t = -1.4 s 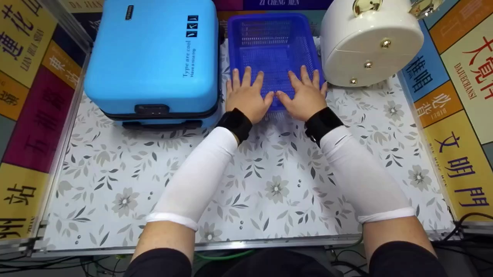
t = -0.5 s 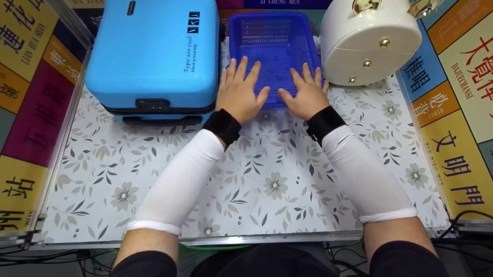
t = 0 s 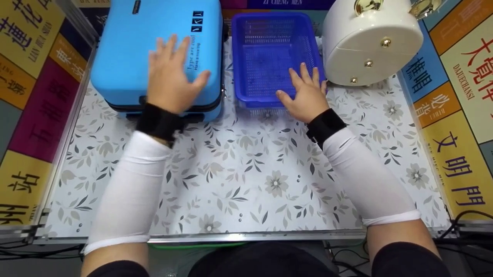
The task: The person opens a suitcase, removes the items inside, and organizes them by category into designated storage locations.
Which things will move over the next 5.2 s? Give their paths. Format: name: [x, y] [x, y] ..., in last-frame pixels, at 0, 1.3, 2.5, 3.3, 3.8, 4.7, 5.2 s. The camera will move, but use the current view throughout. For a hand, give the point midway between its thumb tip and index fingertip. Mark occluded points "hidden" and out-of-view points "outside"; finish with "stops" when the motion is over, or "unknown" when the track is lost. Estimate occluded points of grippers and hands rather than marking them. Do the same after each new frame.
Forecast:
light blue hard-shell suitcase: [159, 54] [161, 55] [161, 55] [159, 55] [160, 57] [153, 61] [147, 65]
left hand: [206, 52] [180, 75] [163, 63] [136, 67] [137, 73] [148, 88] [154, 88]
right hand: [288, 76] [230, 90] [223, 107] [225, 104] [224, 108] [220, 103] [225, 90]

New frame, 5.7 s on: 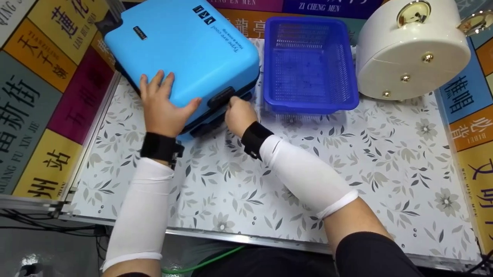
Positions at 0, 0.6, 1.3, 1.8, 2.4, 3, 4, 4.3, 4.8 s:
light blue hard-shell suitcase: [183, 60] [186, 57] [187, 58] [192, 55] stops
left hand: [191, 83] [200, 86] [203, 86] [212, 82] [198, 77] [208, 78] [207, 79] [211, 78] [214, 76]
right hand: [236, 105] [244, 90] [243, 95] [244, 99] [250, 96] [256, 101] [258, 107] [262, 102] [263, 105]

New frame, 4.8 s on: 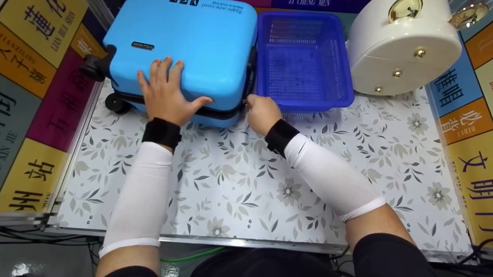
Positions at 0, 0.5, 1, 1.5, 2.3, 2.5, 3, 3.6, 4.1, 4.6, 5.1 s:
left hand: [202, 77] [166, 65] [155, 64] [159, 71] [163, 81] [165, 80] [172, 81] [182, 86] [184, 90] [177, 87] [184, 87]
right hand: [255, 105] [251, 105] [253, 100] [249, 102] [234, 99] [234, 95] [238, 90] [238, 89] [246, 85] [246, 88] [247, 91]

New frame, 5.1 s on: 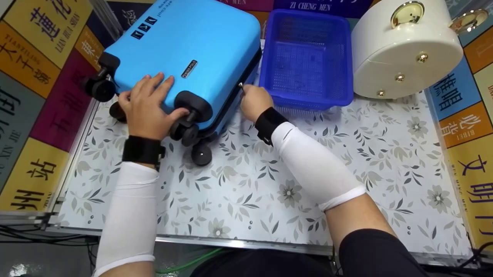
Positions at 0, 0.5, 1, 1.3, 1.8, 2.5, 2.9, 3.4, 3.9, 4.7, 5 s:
light blue hard-shell suitcase: [187, 62] [185, 62] [185, 61] [182, 60] [176, 55] [178, 54] [180, 53] [180, 52] [184, 53] [182, 57] [182, 57]
left hand: [187, 89] [196, 89] [197, 89] [198, 85] [197, 76] [183, 75] [186, 73] [164, 70] [170, 72] [181, 85] [180, 79]
right hand: [249, 94] [249, 92] [250, 95] [248, 97] [248, 96] [250, 97] [254, 104] [252, 103] [250, 106] [246, 100] [246, 99]

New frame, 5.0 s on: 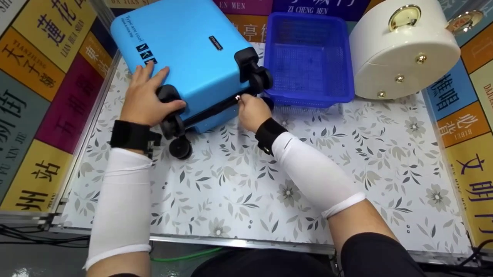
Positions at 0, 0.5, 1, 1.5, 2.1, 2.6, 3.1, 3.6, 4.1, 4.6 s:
light blue hard-shell suitcase: [183, 60] [182, 62] [171, 62] [168, 61] [168, 62] [169, 57] [170, 57] [171, 53] stops
left hand: [181, 81] [183, 83] [187, 86] [190, 103] [186, 96] [205, 84] [207, 85] [217, 72] [206, 70] unknown

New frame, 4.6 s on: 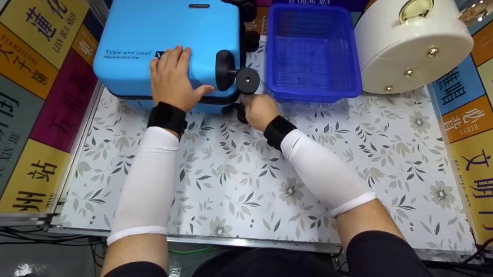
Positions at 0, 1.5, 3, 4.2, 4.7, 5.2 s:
light blue hard-shell suitcase: [170, 46] [177, 50] [171, 48] [161, 52] stops
right hand: [249, 103] [237, 103] [302, 71] unknown

